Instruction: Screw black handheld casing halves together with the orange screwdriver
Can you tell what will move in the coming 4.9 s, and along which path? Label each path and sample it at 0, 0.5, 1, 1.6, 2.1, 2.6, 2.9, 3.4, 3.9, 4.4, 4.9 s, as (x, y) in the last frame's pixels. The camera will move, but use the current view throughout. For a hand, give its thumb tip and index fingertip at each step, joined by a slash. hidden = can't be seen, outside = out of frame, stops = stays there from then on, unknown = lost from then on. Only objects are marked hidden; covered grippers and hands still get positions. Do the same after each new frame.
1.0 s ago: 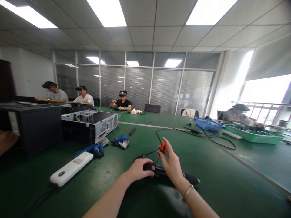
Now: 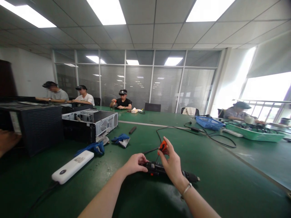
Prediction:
orange-handled screwdriver: (161, 150) (156, 150) (152, 152) (150, 154) (149, 154) (148, 151) (147, 151) (153, 148) (145, 155) (145, 152) (144, 152)
black plastic casing half: (160, 168) (154, 167) hidden hidden hidden hidden hidden hidden hidden hidden hidden
left hand: (147, 174)/(146, 163) (148, 174)/(147, 162) (148, 176)/(148, 163) (147, 178)/(147, 164) (146, 177)/(147, 164) (146, 177)/(147, 163) (145, 177)/(147, 164) (147, 177)/(147, 164) (150, 173)/(150, 166) (151, 169)/(151, 168) (149, 168)/(150, 169)
right hand: (161, 151)/(164, 138) (154, 155)/(159, 142) (150, 157)/(153, 144) (150, 158)/(152, 145) (149, 159)/(150, 146) (148, 155)/(149, 141) (148, 154)/(147, 141) (154, 151)/(155, 137) (147, 158)/(143, 145) stops

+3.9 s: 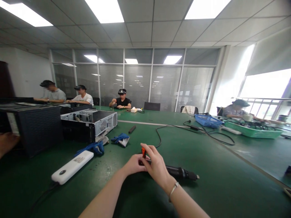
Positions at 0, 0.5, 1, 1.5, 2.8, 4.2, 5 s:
left hand: (149, 172)/(149, 165) (150, 168)/(150, 167) (148, 167)/(149, 168) (148, 167)/(148, 169) (146, 167)/(148, 167) (145, 165)/(145, 162) (145, 164)/(146, 165)

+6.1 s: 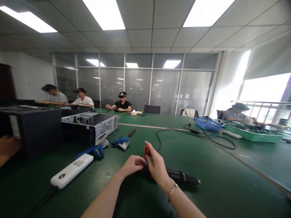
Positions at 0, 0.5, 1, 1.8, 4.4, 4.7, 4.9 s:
orange-handled screwdriver: (146, 152) (146, 153) (146, 153) (151, 153) (159, 204) stops
black corded electric screwdriver body: (170, 175) (171, 175) (171, 175) (172, 175) (247, 180) stops
left hand: (143, 170)/(146, 166) (142, 170)/(146, 166) (146, 171)/(147, 167) (150, 174)/(151, 169) (144, 166)/(145, 160) stops
right hand: (149, 157)/(146, 143) (149, 157)/(147, 143) (148, 157)/(145, 143) (151, 159)/(152, 142) (213, 168)/(216, 169) (216, 172)/(220, 175) (211, 172)/(214, 174)

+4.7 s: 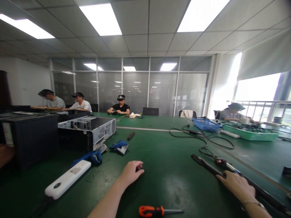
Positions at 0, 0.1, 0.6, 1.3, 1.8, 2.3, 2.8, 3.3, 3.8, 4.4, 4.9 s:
black corded electric screwdriver body: (246, 180) (246, 180) (246, 180) (246, 180) (231, 174) (220, 170) (176, 168) (168, 176) (166, 183) (162, 175) (161, 175)
black plastic casing half: (210, 167) (208, 167) (170, 172) (164, 190) (164, 191) (164, 191) (165, 192) (165, 194) (163, 177) (157, 169) (156, 169)
left hand: (144, 172)/(145, 165) (144, 172)/(145, 163) (147, 180)/(146, 163) (148, 197)/(151, 180) (148, 197)/(151, 180) (148, 198)/(151, 181) (149, 198)/(151, 181) (149, 203)/(151, 184) (150, 187)/(152, 168) (146, 174)/(148, 161) (145, 172)/(147, 161)
right hand: (217, 174)/(221, 177) (212, 174)/(214, 177) (180, 180)/(177, 173) (176, 188)/(173, 180) unknown

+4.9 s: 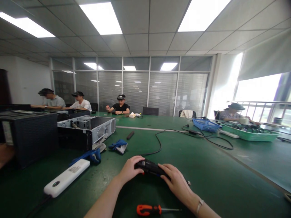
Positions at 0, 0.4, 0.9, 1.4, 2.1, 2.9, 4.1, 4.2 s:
orange-handled screwdriver: (157, 210) (157, 210) (157, 210) (157, 210) (157, 210) (139, 213) (161, 155) (159, 158)
black plastic casing half: (155, 168) (155, 169) (159, 172) (159, 172) (159, 173) (158, 172) (157, 171) (156, 171)
left hand: (143, 171)/(145, 160) (144, 173)/(147, 161) (149, 183)/(151, 165) (150, 181)/(151, 165) (150, 181)/(151, 166) (146, 182)/(149, 167) (146, 175)/(147, 167) (146, 175)/(148, 167)
right hand: (163, 175)/(158, 165) (165, 177)/(159, 167) (170, 179)/(164, 170) (171, 180)/(165, 172) (169, 179)/(165, 170) outside/(138, 211) (160, 157)/(163, 143) (160, 161)/(161, 147)

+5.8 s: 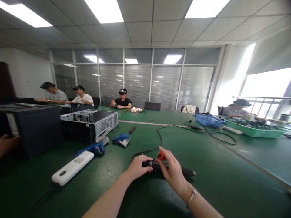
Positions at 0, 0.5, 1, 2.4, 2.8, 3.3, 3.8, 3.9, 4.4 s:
orange-handled screwdriver: (160, 157) (156, 157) (154, 158) (156, 157) (159, 155) (165, 151) (162, 150) (161, 149) (158, 150)
right hand: (162, 160)/(159, 148) (159, 163)/(155, 149) (157, 165)/(152, 152) (159, 163)/(156, 149) (162, 161)/(162, 148) (166, 154)/(169, 142) (162, 153)/(164, 141) (163, 153)/(164, 140) (157, 151)/(157, 138)

